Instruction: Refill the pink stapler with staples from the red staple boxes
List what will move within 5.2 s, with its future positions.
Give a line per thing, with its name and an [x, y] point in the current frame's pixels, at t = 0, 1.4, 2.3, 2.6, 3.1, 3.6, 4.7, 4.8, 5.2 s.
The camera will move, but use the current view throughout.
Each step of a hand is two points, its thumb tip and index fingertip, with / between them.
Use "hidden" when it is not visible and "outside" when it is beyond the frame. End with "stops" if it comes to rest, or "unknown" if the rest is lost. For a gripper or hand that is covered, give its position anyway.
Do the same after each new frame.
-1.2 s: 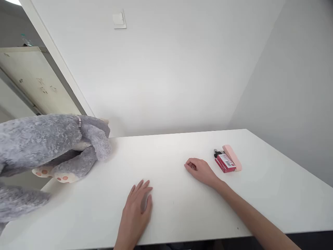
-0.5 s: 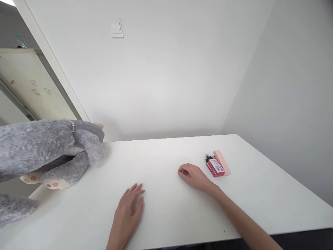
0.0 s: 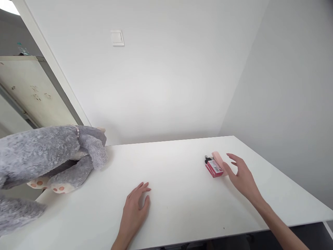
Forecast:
pink stapler: [219, 161] [186, 162] [177, 174] stops
red and white staple box: [214, 167] [186, 172] [170, 178] stops
red and white staple box: [212, 171] [185, 177] [171, 187] stops
red and white staple box: [211, 173] [184, 180] [171, 190] stops
black binder clips: [208, 160] [178, 164] [168, 168] stops
right hand: [224, 162]/[227, 154] [189, 160]/[190, 157] [194, 187]/[190, 180] [195, 197]/[190, 190] [197, 193]/[192, 191] stops

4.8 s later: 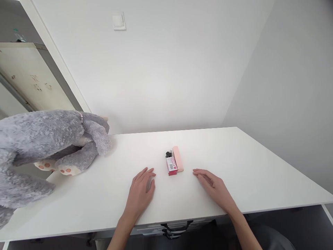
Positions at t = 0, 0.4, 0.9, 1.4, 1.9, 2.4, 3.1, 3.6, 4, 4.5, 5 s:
red and white staple box: [171, 164] [171, 164] [171, 164] [171, 164] [171, 162] [156, 159] [140, 151] [150, 154] [150, 154] [149, 154] [143, 154]
red and white staple box: [172, 172] [172, 172] [172, 172] [172, 172] [172, 170] [158, 164] [141, 155] [145, 153] [142, 155] stops
red and white staple box: [173, 174] [173, 174] [173, 174] [173, 174] [171, 173] [156, 167] [137, 157] [137, 154] [136, 155] [133, 157] [129, 158]
left hand: [153, 181]/[156, 177] [154, 182]/[157, 177] [154, 182]/[157, 177] [157, 185]/[160, 177] [173, 175]/[166, 156] [158, 167]/[152, 149] [140, 158]/[135, 150] [140, 161]/[134, 147] [137, 158]/[134, 148] [149, 163]/[153, 155] [164, 164]/[167, 153]

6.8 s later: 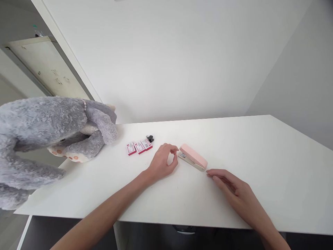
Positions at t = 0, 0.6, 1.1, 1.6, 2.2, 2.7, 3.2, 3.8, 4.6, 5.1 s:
pink stapler: [193, 157] [194, 161] [194, 162] [183, 152] [185, 152] [186, 152] [187, 152] [187, 153] [186, 154] [184, 159]
left hand: [175, 157]/[178, 152] [181, 161]/[179, 146] [189, 174]/[186, 162] [179, 156]/[182, 155] [182, 156]/[180, 157] [185, 163]/[180, 161] [179, 162]/[185, 160] [179, 164]/[184, 163] [179, 164]/[181, 165] [167, 147]/[166, 148]
right hand: [215, 176]/[209, 174] [215, 176]/[209, 175] [204, 172]/[203, 155] [184, 156]/[181, 152] [184, 154]/[182, 149] [184, 152]/[180, 148] [185, 152]/[179, 147] [185, 155]/[178, 145] [184, 158]/[176, 145] [185, 155]/[178, 144]

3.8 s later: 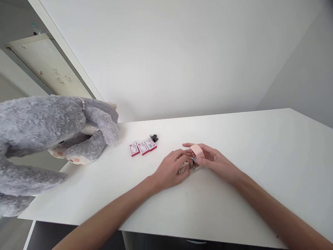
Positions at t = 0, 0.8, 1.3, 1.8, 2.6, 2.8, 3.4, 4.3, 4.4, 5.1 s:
pink stapler: [197, 155] [195, 156] [194, 162] [194, 160] [199, 149] [200, 147] [199, 146] [181, 140] stops
silver strip of staples: hidden hidden [174, 148] hidden hidden hidden hidden hidden hidden [183, 170]
left hand: [187, 166]/[193, 165] [188, 167]/[190, 168] [174, 148]/[172, 149] [168, 144]/[166, 149] [178, 148]/[168, 155] [178, 148]/[167, 155] [177, 148]/[167, 154] [189, 158]/[184, 164] [186, 155]/[181, 162] [173, 141]/[195, 149]
right hand: [196, 158]/[186, 146] [194, 161]/[184, 146] [195, 158]/[186, 145] [196, 155]/[188, 147] [198, 146]/[198, 141] [199, 144]/[200, 140] [197, 146]/[196, 140] [189, 160]/[184, 147] [189, 160]/[184, 147] [188, 170]/[184, 161]

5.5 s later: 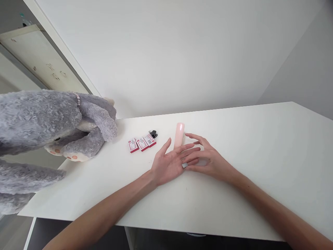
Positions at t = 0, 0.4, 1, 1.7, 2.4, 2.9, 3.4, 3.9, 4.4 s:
red and white staple box: [150, 140] [150, 140] [150, 140] [163, 148] [179, 158] [187, 168] [190, 157] [183, 154] [179, 153]
silver strip of staples: [185, 165] [189, 151] [192, 147] [194, 144] [196, 157] [198, 159] [200, 161] [198, 157] [199, 151]
left hand: [172, 137]/[195, 146] [172, 137]/[184, 137] [171, 139]/[171, 139] [159, 139]/[153, 128] [190, 169]/[187, 155] [198, 191]/[197, 170] [195, 170]/[193, 145] [188, 160]/[183, 149] [186, 155]/[180, 144]
right hand: [187, 168]/[184, 164] [191, 154]/[189, 151] [193, 150]/[192, 149] [195, 146]/[195, 146] [197, 158]/[193, 158] [197, 177]/[190, 176] [199, 165]/[194, 165] [198, 160]/[192, 161] [200, 151]/[194, 153]

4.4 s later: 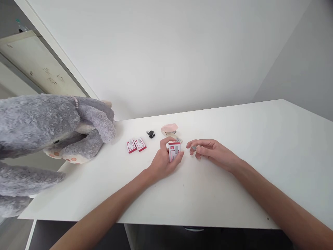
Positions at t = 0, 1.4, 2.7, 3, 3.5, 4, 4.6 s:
red and white staple box: [175, 151] [172, 146] [179, 144] [177, 142] [178, 141] [181, 144] [181, 143]
silver strip of staples: [194, 148] [186, 158] [190, 154] [190, 153] [190, 143] [193, 141] hidden
left hand: [182, 153]/[176, 143] [169, 135]/[173, 137] [175, 141]/[183, 141] [173, 138]/[180, 138] [177, 142]/[178, 137] [181, 144]/[178, 140] [180, 146]/[178, 140]
right hand: [195, 148]/[189, 151] [188, 159]/[184, 160] [190, 155]/[187, 162] [190, 155]/[186, 161] [192, 143]/[186, 147] [195, 137]/[192, 146] [195, 137]/[191, 138]

